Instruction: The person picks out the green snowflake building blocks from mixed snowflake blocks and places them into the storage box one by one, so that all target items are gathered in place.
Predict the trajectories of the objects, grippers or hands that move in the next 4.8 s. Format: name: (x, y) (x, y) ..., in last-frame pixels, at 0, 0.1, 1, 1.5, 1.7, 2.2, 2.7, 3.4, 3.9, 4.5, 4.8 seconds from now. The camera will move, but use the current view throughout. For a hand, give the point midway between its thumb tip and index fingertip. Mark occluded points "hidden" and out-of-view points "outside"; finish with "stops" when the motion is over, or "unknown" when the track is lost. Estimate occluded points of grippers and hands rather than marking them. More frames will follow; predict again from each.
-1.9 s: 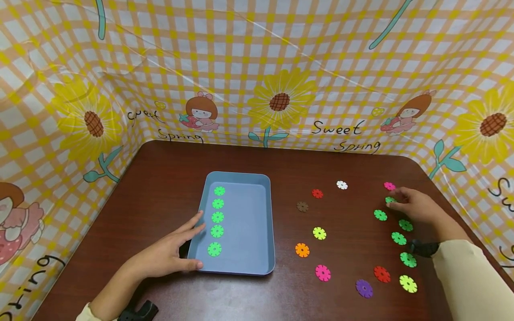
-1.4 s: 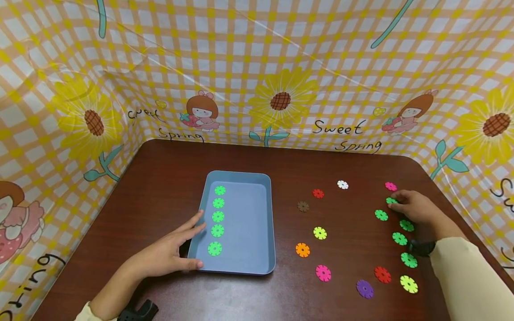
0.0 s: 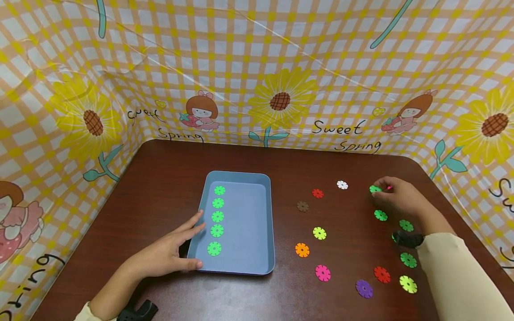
green snowflake block: (375, 190) (371, 187) (329, 171) (306, 168) (296, 167) (275, 166) (257, 170) (236, 179) (232, 187) stops
right hand: (382, 190) (378, 186) (339, 171) (317, 169) (307, 169) (287, 168) (269, 171) (249, 180) (244, 188) stops

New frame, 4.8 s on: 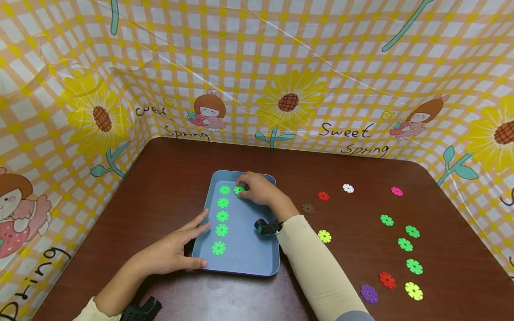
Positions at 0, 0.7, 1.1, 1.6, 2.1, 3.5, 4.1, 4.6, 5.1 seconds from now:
right hand: (251, 191) (251, 191) (251, 190) (251, 186) (264, 181) (370, 201) (391, 213) (393, 213) (396, 218)

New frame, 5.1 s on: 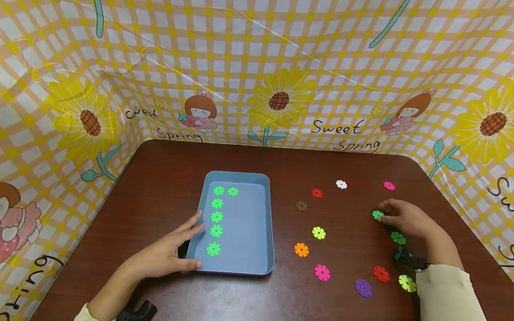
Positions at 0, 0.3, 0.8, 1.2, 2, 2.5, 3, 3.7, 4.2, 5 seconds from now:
green snowflake block: (377, 215) (378, 214) (378, 214) (373, 209) (346, 196) (328, 188) (302, 181) (265, 181) (246, 188) (232, 198)
right hand: (388, 213) (388, 215) (388, 216) (381, 210) (357, 197) (340, 189) (314, 183) (279, 183) (259, 188) (246, 199)

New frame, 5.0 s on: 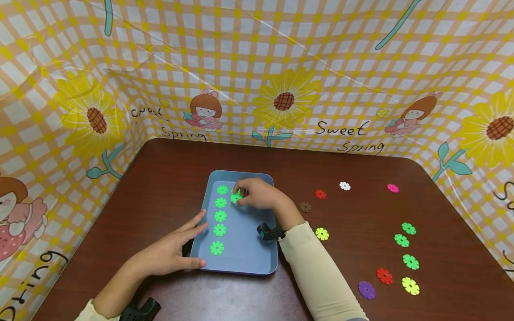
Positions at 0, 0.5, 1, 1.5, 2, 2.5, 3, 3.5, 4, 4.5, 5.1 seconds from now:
right hand: (249, 199) (248, 204) (248, 203) (248, 203) (248, 203) (249, 202) (249, 201) (249, 200) (248, 201) (259, 192) (286, 194)

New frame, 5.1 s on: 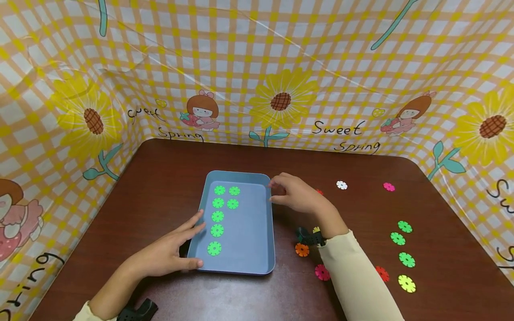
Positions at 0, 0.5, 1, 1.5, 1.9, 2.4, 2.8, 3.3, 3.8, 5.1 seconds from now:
green snowflake block: (405, 226) (405, 226) (405, 226) (405, 226) (405, 226) (404, 226) (406, 227) (405, 228) (405, 229) (388, 214)
right hand: (283, 194) (326, 200) (370, 209) (404, 218) (412, 225) (410, 227) (412, 226) (410, 225) (411, 227) (393, 212)

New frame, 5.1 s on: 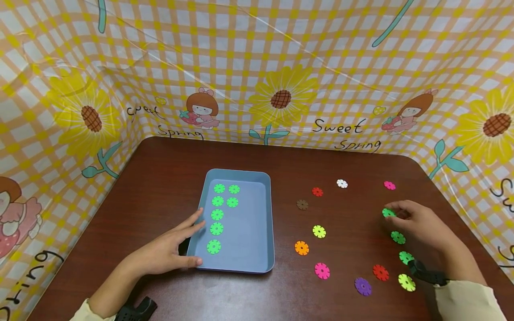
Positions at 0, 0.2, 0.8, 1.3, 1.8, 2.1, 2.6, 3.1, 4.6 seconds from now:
green snowflake block: (389, 213) (379, 209) (338, 199) (311, 191) (287, 182) (269, 184) (247, 187) (235, 197) (231, 216)
right hand: (394, 212) (386, 209) (346, 200) (321, 193) (298, 186) (280, 186) (258, 189) (245, 198) (242, 217)

